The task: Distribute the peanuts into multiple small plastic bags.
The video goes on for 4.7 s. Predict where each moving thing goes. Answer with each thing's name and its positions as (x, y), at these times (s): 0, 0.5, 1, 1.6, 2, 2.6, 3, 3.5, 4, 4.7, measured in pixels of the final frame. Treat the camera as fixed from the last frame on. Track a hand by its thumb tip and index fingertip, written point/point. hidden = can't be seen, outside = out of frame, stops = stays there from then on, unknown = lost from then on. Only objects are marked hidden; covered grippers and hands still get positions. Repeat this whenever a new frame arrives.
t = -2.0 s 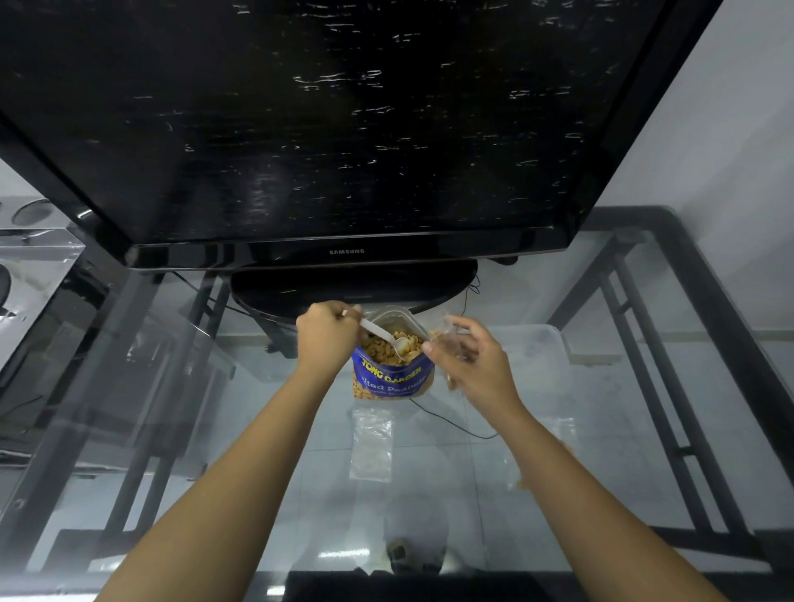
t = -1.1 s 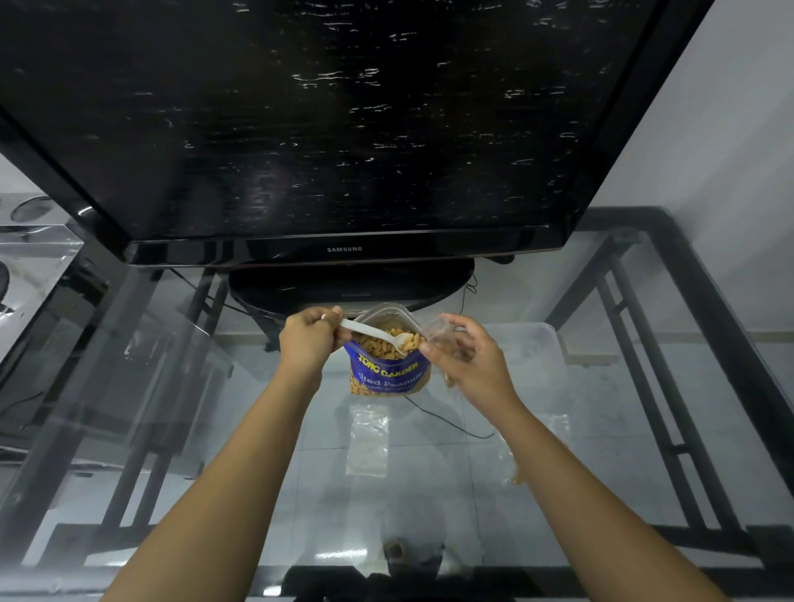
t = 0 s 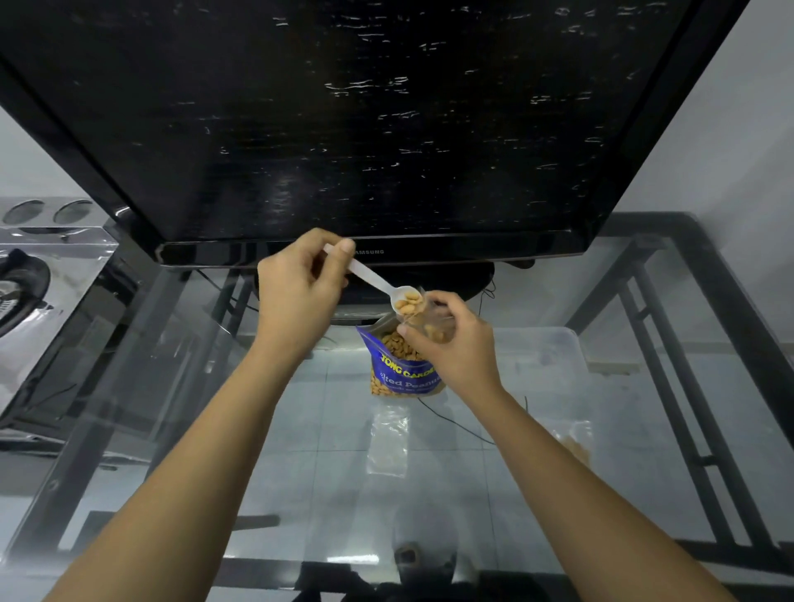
white plastic spoon: (375, 279) (368, 297) (371, 330) stops
small clear zip bag: (432, 323) (458, 317) (485, 384) (504, 446) (508, 455) stops
small clear zip bag: hidden hidden hidden hidden hidden (390, 438) (398, 454) (425, 452) (433, 436) (441, 386)
left hand: (349, 240)/(353, 255) (330, 265)/(341, 282) (456, 391)/(449, 377) (495, 451)/(493, 457) (494, 451)/(476, 462) (380, 426)/(371, 394) (387, 433)/(382, 427) (383, 426)/(384, 421) (382, 416)/(368, 401) (415, 376)/(422, 366)
right hand: (401, 325)/(424, 295) (431, 325)/(462, 302) (475, 358)/(501, 365) (520, 420)/(517, 417) (519, 425)/(526, 416) (399, 427)/(407, 399) (404, 432)/(408, 422) (433, 430)/(443, 418) (452, 434)/(446, 422) (443, 390)/(449, 357)

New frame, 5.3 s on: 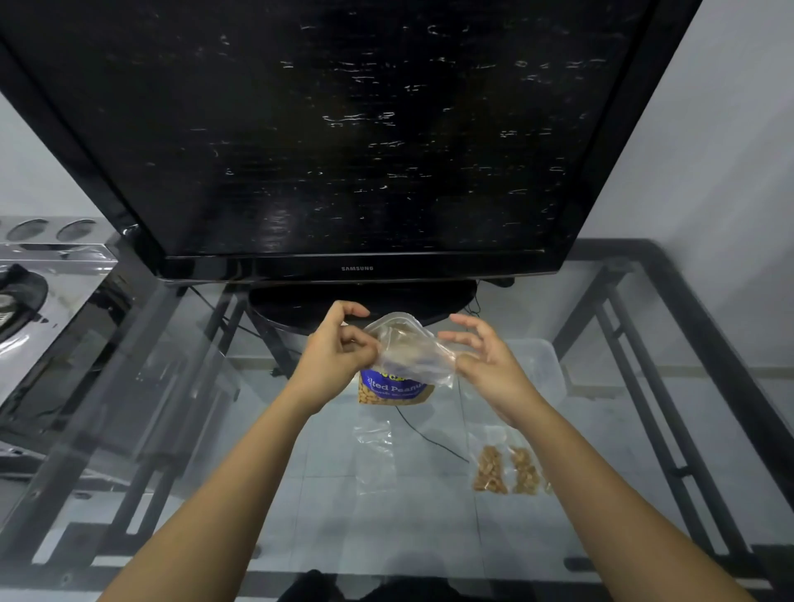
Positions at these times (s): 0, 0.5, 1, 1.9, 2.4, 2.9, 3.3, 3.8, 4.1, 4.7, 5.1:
white plastic spoon: hidden hidden (368, 341) (383, 337) (351, 321) (382, 276) (358, 295) (390, 335) (384, 334) (347, 312) (384, 277)
small clear zip bag: (416, 356) (403, 351) (436, 340) (445, 342) (431, 329) (411, 310) (431, 312) (444, 346) (446, 346) (428, 328) (414, 307)
left hand: (372, 354)/(368, 319) (378, 353)/(372, 319) (357, 320)/(353, 331) (360, 319)/(363, 326) (322, 302)/(326, 306) (375, 247)/(376, 259) (348, 277)/(354, 284) (373, 318)/(379, 326) (359, 319)/(364, 323) (317, 296)/(320, 295) (373, 260)/(374, 270)
right hand: (448, 361)/(447, 317) (382, 372)/(396, 322) (413, 352)/(429, 323) (425, 348)/(436, 326) (414, 348)/(427, 314) (383, 326)/(401, 298) (412, 320)/(432, 299) (424, 338)/(439, 320) (430, 338)/(441, 322) (409, 344)/(425, 315) (387, 319)/(410, 287)

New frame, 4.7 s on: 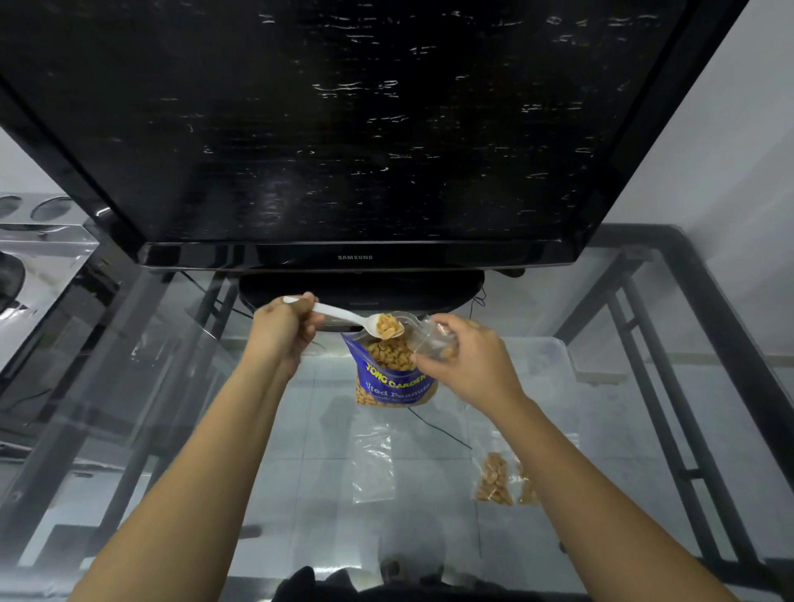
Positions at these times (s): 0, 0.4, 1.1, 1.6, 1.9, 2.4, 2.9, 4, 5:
white plastic spoon: (342, 314) (382, 293) (358, 345) stops
small clear zip bag: (433, 339) (417, 320) (454, 373) (444, 419) (459, 458) (461, 468) stops
small clear zip bag: (373, 463) (373, 463) (373, 463) (373, 463) (373, 463) (373, 463) (373, 476) (456, 431) (451, 440)
left hand: (309, 295)/(312, 294) (369, 269)/(371, 279) (387, 361)/(389, 349) (434, 432)/(437, 428) (448, 465)/(446, 471) (374, 431)/(369, 419) (368, 453)/(369, 437) (393, 374)/(414, 364) (391, 372)/(367, 348)
right hand: (411, 352)/(429, 318) (386, 326)/(412, 288) (442, 344)/(463, 356) (456, 397)/(459, 391) (474, 429)/(473, 426) (429, 438)/(429, 416) (378, 473)/(389, 427) (455, 382)/(471, 345) (470, 384)/(483, 339)

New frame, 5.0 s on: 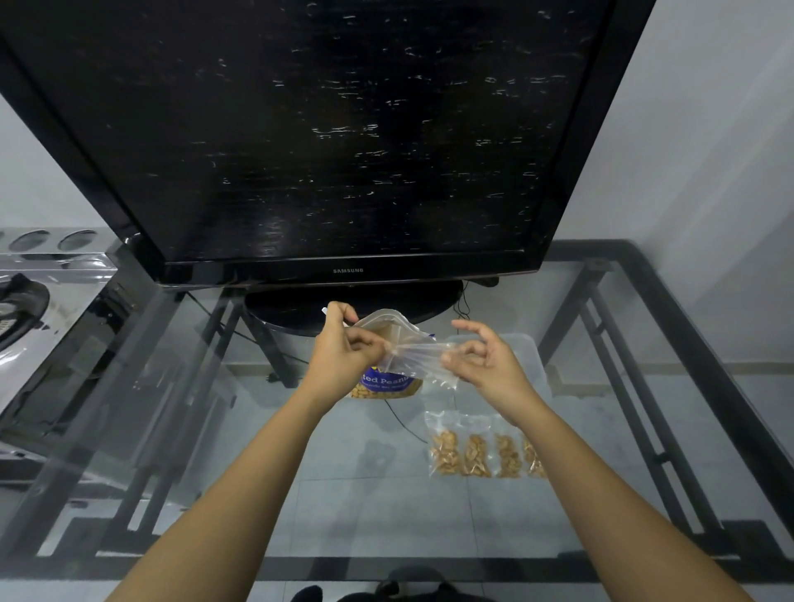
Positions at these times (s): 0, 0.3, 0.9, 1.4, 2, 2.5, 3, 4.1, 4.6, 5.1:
white plastic spoon: (326, 312) (336, 315) (353, 321) (365, 325) (363, 333) (375, 335) (370, 327) (337, 246) (371, 323) (373, 331)
small clear zip bag: (416, 360) (415, 343) (404, 302) (421, 303) (423, 303) (423, 299) (426, 286) (389, 246) (412, 288) (418, 292)
left hand: (378, 348)/(357, 327) (371, 341)/(351, 320) (380, 311)/(361, 297) (361, 303)/(357, 315) (354, 311)/(355, 326) (360, 315)/(363, 325) (346, 309)/(346, 315) (315, 218)/(320, 229) (379, 317)/(381, 322) (355, 314)/(360, 324)
right hand: (443, 355)/(452, 319) (448, 346)/(450, 305) (391, 342)/(400, 308) (406, 345)/(419, 323) (407, 346)/(419, 330) (408, 346)/(418, 329) (417, 338)/(428, 315) (382, 305)/(401, 279) (406, 334)/(419, 315) (412, 339)/(420, 319)

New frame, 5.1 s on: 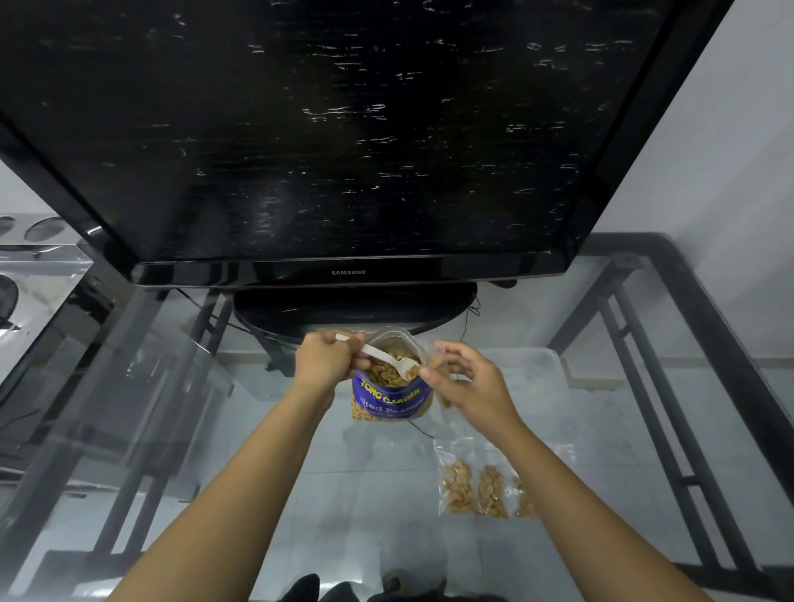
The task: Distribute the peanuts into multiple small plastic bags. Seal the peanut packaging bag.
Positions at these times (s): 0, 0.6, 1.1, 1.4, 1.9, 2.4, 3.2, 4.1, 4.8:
white plastic spoon: (377, 354) (373, 351) (349, 335) (354, 298) (345, 323) (356, 351) (356, 351) (356, 351) (347, 353)
small clear zip bag: (445, 375) (451, 373) (439, 354) (413, 338) (420, 345) (446, 419) (426, 478) stops
left hand: (356, 335)/(362, 345) (347, 332)/(349, 338) (310, 314)/(313, 316) (335, 266)/(337, 279) (331, 303)/(336, 308) (376, 432)/(385, 419) (421, 498)/(416, 502) (423, 491)/(411, 459) (317, 317)/(321, 320)
right hand: (423, 371)/(433, 343) (430, 366)/(439, 339) (413, 368)/(429, 328) (382, 346)/(403, 306) (401, 358)/(430, 321) (429, 412)/(461, 390) (444, 445)/(443, 449) (445, 494)/(434, 453) (438, 360)/(430, 346)

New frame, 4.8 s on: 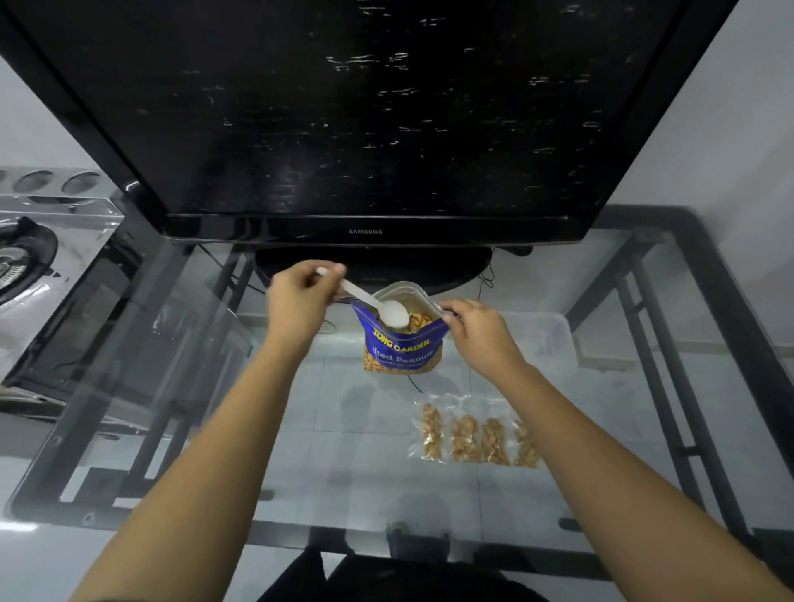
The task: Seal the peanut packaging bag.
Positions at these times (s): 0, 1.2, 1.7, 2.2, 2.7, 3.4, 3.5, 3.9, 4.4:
white plastic spoon: (362, 294) (338, 374) stops
left hand: (335, 263)/(338, 267) (366, 316)/(376, 290) (358, 313)/(359, 308) (369, 319)/(364, 317) (384, 316)/(380, 311) (439, 314)/(436, 312) (438, 315)/(436, 313) (396, 311)/(391, 312) (371, 312)/(368, 300)
right hand: (449, 313)/(441, 300) (437, 324)/(439, 310) (449, 314)/(451, 315) (449, 315)/(449, 316) (449, 316)/(450, 316) (451, 318)/(448, 320) (452, 317)/(449, 320) (450, 317)/(452, 316) (438, 317)/(442, 308)

